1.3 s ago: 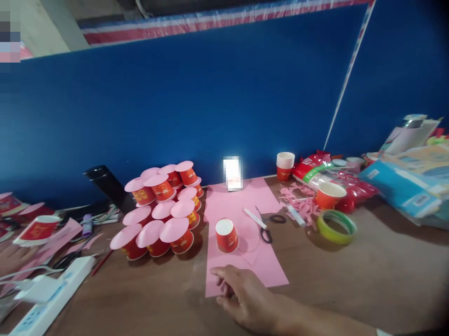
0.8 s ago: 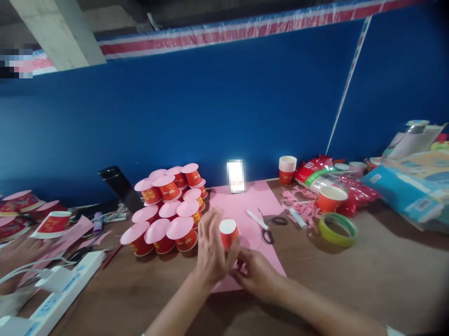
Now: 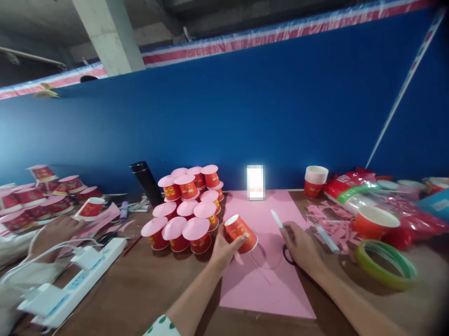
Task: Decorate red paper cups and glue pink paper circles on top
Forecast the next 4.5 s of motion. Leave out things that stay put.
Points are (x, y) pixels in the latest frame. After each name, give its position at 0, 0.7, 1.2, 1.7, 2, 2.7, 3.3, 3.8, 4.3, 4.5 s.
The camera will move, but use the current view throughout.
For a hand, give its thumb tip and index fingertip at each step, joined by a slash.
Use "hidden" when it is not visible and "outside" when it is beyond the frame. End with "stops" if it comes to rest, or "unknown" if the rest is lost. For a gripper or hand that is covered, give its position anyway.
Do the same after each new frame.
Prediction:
red paper cup with gold print: (241, 233) (241, 232) (240, 234) (238, 231) (241, 233) (247, 237) (248, 227) (243, 229) (245, 231) (247, 233)
white pen: (280, 225) (277, 234) (271, 247) (271, 237) (276, 235) (267, 255) (271, 243) (270, 244) (277, 252) (278, 256)
left hand: (246, 236)/(235, 222) (230, 228)/(242, 227) (228, 225)/(249, 231) (226, 225)/(243, 228) (231, 226)/(244, 229) (248, 238)/(249, 229) (247, 238)/(248, 224) (246, 241)/(244, 225) (233, 226)/(246, 228) (237, 228)/(243, 228)
right hand: (283, 229)/(282, 229) (286, 243)/(280, 241) (277, 253)/(272, 258) (277, 250)/(270, 235) (275, 252)/(268, 237) (269, 267)/(256, 254) (270, 255)/(261, 240) (275, 258)/(261, 240) (276, 260)/(267, 242) (278, 263)/(268, 245)

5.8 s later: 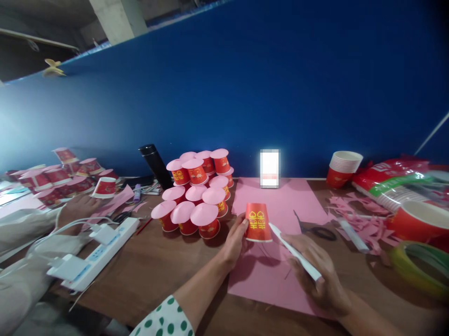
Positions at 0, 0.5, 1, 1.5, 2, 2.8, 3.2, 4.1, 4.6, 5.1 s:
red paper cup with gold print: (257, 222) (258, 221) (258, 222) (244, 218) (243, 219) (244, 221) (247, 222) (245, 222) (243, 227) (243, 226)
white pen: (295, 253) (296, 253) (298, 250) (304, 246) stops
left hand: (248, 219)/(252, 215) (251, 222)/(250, 212) (255, 226)/(247, 211) (231, 211)/(253, 216) (233, 214)/(254, 215) (231, 212)/(254, 216) (234, 212)/(255, 216) (234, 211)/(255, 216) (240, 219)/(257, 217) (232, 212)/(256, 221)
right hand: (295, 258)/(282, 240) (293, 257)/(282, 240) (298, 255)/(286, 238) (301, 251)/(292, 233) (298, 251)/(290, 233) (298, 251)/(288, 234) stops

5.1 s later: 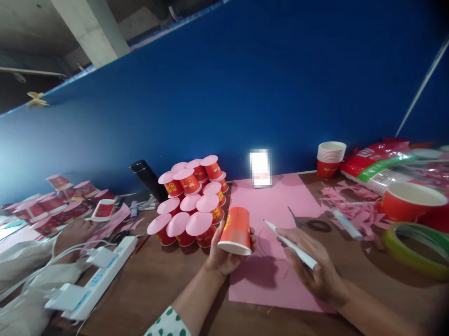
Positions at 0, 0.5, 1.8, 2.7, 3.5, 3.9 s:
red paper cup with gold print: (236, 231) (243, 232) (243, 226) (243, 226) (249, 230) (247, 227)
white pen: (291, 245) (292, 247) (292, 247) (288, 258) (282, 260) (281, 260)
left hand: (225, 218)/(248, 223) (231, 220)/(251, 222) (228, 218)/(246, 219) (230, 218)/(249, 219) (240, 225)/(250, 223) (236, 223)/(248, 223)
right hand: (290, 251)/(279, 236) (291, 252)/(279, 236) (291, 252)/(279, 236) (287, 263)/(277, 249) (281, 267)/(270, 251) (282, 266)/(271, 251)

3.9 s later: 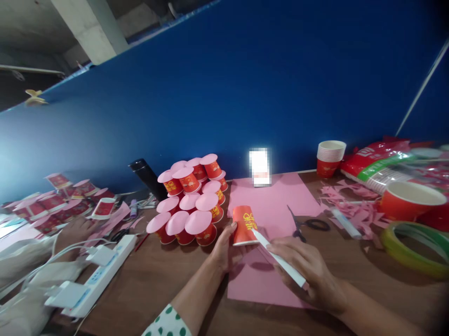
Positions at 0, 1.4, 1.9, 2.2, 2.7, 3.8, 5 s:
red paper cup with gold print: (246, 226) (226, 221) (244, 223) (242, 224) (249, 227) (250, 230) (251, 233)
white pen: (280, 259) (285, 245) (287, 245) (286, 243) (284, 249) stops
left hand: (236, 222)/(247, 222) (227, 222)/(241, 211) (233, 221)/(249, 222) (231, 218)/(250, 221) (238, 222)/(251, 221) (240, 222)/(254, 226) (242, 225)/(255, 228)
right hand: (280, 264)/(270, 249) (285, 252)/(275, 239) (287, 250)/(278, 236) (287, 249)/(277, 235) (285, 253)/(275, 241) stops

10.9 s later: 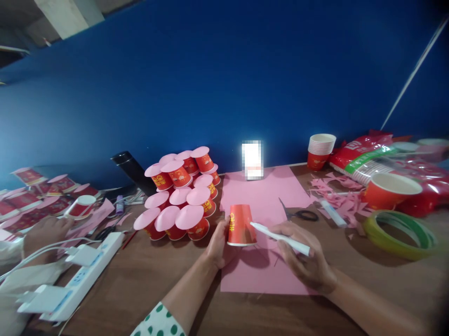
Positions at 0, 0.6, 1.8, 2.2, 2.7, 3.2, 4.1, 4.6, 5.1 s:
red paper cup with gold print: (241, 225) (244, 227) (249, 231) (249, 231) (243, 226) stops
left hand: (232, 216)/(243, 218) (235, 217)/(247, 217) (241, 221)/(252, 215) (240, 220)/(252, 213) (235, 217)/(246, 220) (237, 218)/(250, 220) (237, 217)/(248, 220) stops

